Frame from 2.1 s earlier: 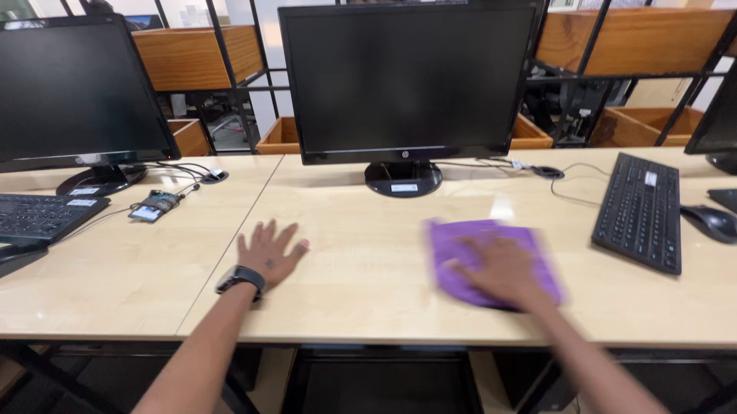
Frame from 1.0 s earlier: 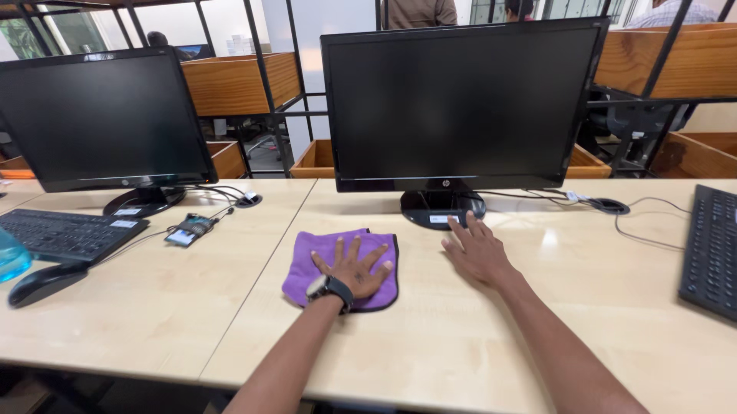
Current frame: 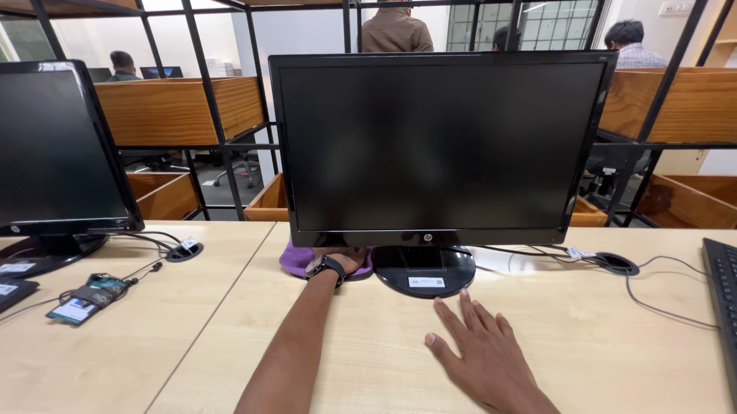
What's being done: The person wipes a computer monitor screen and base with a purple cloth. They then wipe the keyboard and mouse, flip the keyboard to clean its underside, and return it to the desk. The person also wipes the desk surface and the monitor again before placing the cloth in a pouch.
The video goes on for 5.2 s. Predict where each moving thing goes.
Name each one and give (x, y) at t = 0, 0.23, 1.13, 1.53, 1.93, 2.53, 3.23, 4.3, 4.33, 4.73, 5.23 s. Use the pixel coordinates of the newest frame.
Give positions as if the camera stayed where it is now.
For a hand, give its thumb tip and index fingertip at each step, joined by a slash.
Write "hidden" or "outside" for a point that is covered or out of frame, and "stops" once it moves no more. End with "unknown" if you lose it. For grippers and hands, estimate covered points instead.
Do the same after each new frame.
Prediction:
purple cloth: (317, 259) (304, 250) (313, 265) (307, 279) (305, 279) (300, 258) (261, 269) (548, 336) (548, 335) (531, 324) (531, 324)
black HP monitor: (435, 149) (435, 149) (435, 149) (435, 149) (435, 149) (435, 149) (435, 149) (436, 163) (436, 162) (430, 166) (431, 169)
left hand: (369, 244)/(357, 234) (357, 235)/(339, 221) (359, 257)/(352, 257) (352, 278)/(343, 257) (348, 273)/(334, 254) (359, 239)/(345, 225) (312, 259)/(287, 245) (308, 220)/(276, 211) (308, 218)/(276, 210) (281, 215)/(287, 229) (271, 219)/(282, 236)
right hand: (431, 336)/(443, 303) (428, 336)/(441, 305) (430, 343)/(443, 310) (423, 342)/(444, 306) (426, 352)/(446, 314) (421, 350)/(443, 316) (428, 352)/(447, 317) (529, 285)/(521, 291) (532, 274)/(523, 287) (565, 228)/(558, 227) (574, 239)/(560, 243)

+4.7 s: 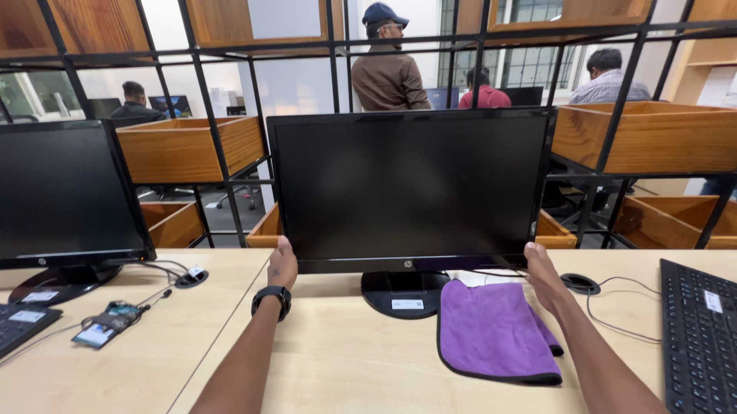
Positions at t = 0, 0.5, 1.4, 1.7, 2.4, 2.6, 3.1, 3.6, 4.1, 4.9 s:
purple cloth: (495, 330) (495, 330) (505, 337) (512, 328) (515, 284) (523, 270) (341, 284) (432, 267) (527, 233) (379, 159)
black HP monitor: (410, 191) (410, 194) (408, 201) (416, 207) (416, 207) (422, 205) (429, 204) (426, 207) (420, 207) (427, 208)
left hand: (282, 236)/(288, 248) (273, 239)/(283, 254) (273, 245)/(276, 254) (283, 216)/(256, 188) (326, 139)/(305, 106) (312, 117)/(302, 114) (323, 118)/(304, 117) (322, 126)/(301, 120) stops
right hand: (530, 244)/(527, 243) (537, 253)/(527, 257) (493, 328)/(509, 315) (540, 297)/(536, 297) (500, 279)/(522, 259) (483, 269)/(521, 244) (316, 316)/(300, 284) (395, 271)/(411, 237) (489, 220)/(531, 194) (334, 177)/(333, 134)

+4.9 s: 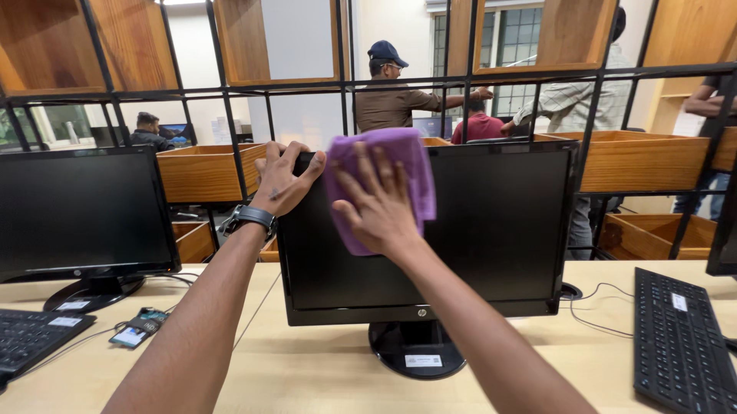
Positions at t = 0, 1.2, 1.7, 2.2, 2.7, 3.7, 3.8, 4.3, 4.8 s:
purple cloth: (380, 187) (410, 182) (325, 179) (337, 183) (462, 177) (367, 176) (333, 181) (296, 194) (294, 185)
left hand: (325, 159)/(307, 155) (316, 156)/(312, 154) (281, 151)/(285, 132) (276, 158)/(278, 139) (272, 166)/(270, 141) (265, 168)/(255, 140) (260, 154)/(257, 134) (318, 160)/(269, 125) (310, 175)/(262, 126)
right hand: (337, 203)/(336, 164) (368, 182)/(381, 144) (291, 193)/(284, 143) (318, 178)/(310, 142) (441, 162)/(444, 138) (328, 176)/(338, 142) (298, 183)/(302, 144) (329, 150)/(308, 126) (350, 145)/(361, 150)

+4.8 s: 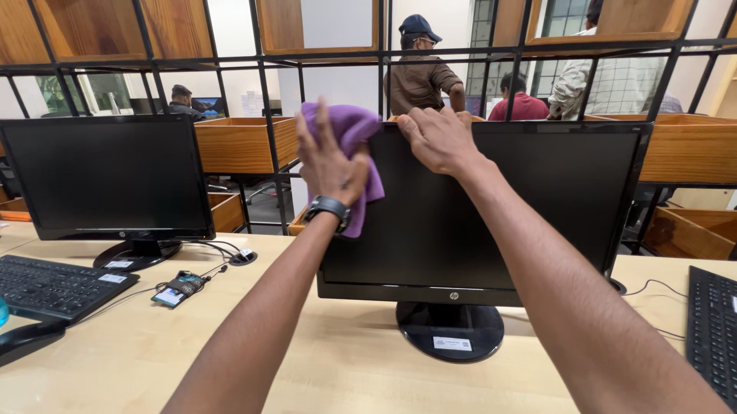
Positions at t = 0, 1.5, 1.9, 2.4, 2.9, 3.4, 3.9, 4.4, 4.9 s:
purple cloth: (342, 161) (381, 328) (464, 241) (681, 140) (573, 278) (547, 277) (531, 291) (506, 319) (503, 296)
black HP monitor: (472, 212) (473, 211) (473, 211) (463, 210) (453, 204) (435, 201) (417, 200) (411, 199) (408, 197)
left hand: (358, 151)/(313, 97) (375, 290)/(374, 306) (448, 185)/(491, 201) (458, 127)/(422, 120) (454, 123)/(408, 138) (445, 119)/(400, 133) (424, 117)/(380, 132) (422, 117)/(386, 127) (504, 292)/(496, 259)
right hand: (402, 120)/(412, 127) (394, 174)/(411, 130) (471, 247)/(487, 207) (717, 127)/(719, 114) (586, 259)/(592, 259) (547, 267)/(556, 263) (540, 296)/(548, 273) (481, 334)/(483, 305) (491, 303)/(493, 297)

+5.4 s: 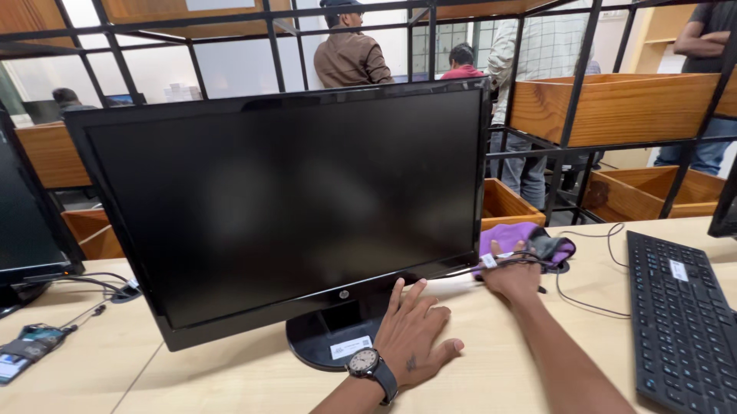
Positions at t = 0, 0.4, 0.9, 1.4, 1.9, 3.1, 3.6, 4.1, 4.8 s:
purple cloth: (521, 247) (490, 250) (477, 303) (621, 216) (501, 230) (538, 226) outside stops
black HP monitor: (309, 205) (309, 205) (309, 205) (309, 205) (309, 205) (309, 205) (309, 205) (309, 193) (340, 172)
left hand: (464, 343)/(444, 318) (475, 345)/(454, 303) (482, 353)/(456, 291) (490, 345)/(463, 294) (498, 339)/(469, 292) (454, 357)/(447, 320) (235, 361)/(173, 318) (238, 307)/(148, 270) (262, 272)/(195, 232)
right hand: (482, 261)/(492, 237) (452, 268)/(457, 252) (477, 327)/(472, 288) (586, 183)/(597, 172) (463, 253)/(460, 245) (559, 189)/(564, 184) (432, 348)/(443, 327) (343, 374)/(367, 320) (350, 321)/(380, 287)

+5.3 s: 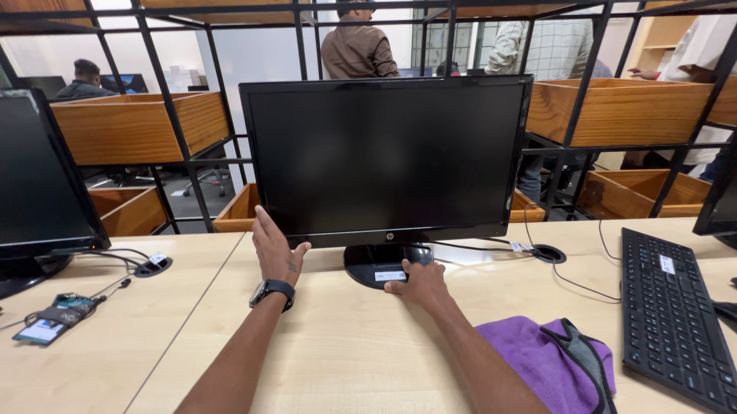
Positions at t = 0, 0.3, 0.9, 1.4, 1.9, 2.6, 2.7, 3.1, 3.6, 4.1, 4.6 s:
purple cloth: (550, 366) (550, 366) (550, 366) (456, 314) (383, 244) (252, 284) (254, 294) stops
black keyboard: (675, 308) (675, 308) (675, 308) (675, 308) (675, 308) (675, 308) (650, 302) (605, 322) (543, 343) (531, 308) (404, 333)
left hand: (308, 244)/(256, 206) (308, 245)/(257, 208) (439, 334)/(437, 310) (437, 275)/(425, 258) (347, 224)/(345, 207) (312, 269)/(279, 262) (344, 269)/(317, 260) (476, 339)/(449, 317) (483, 400)/(455, 296) (466, 363)/(439, 288) (301, 373)/(317, 288)
right hand: (384, 289)/(407, 267) (383, 289)/(406, 265) (488, 315)/(487, 301) (460, 278)/(440, 247) (418, 223)/(417, 208) (585, 282)/(637, 271) (590, 295)/(645, 280) (540, 304)/(578, 291) (529, 296)/(529, 290) (628, 246)/(634, 260) (517, 279)/(525, 307)

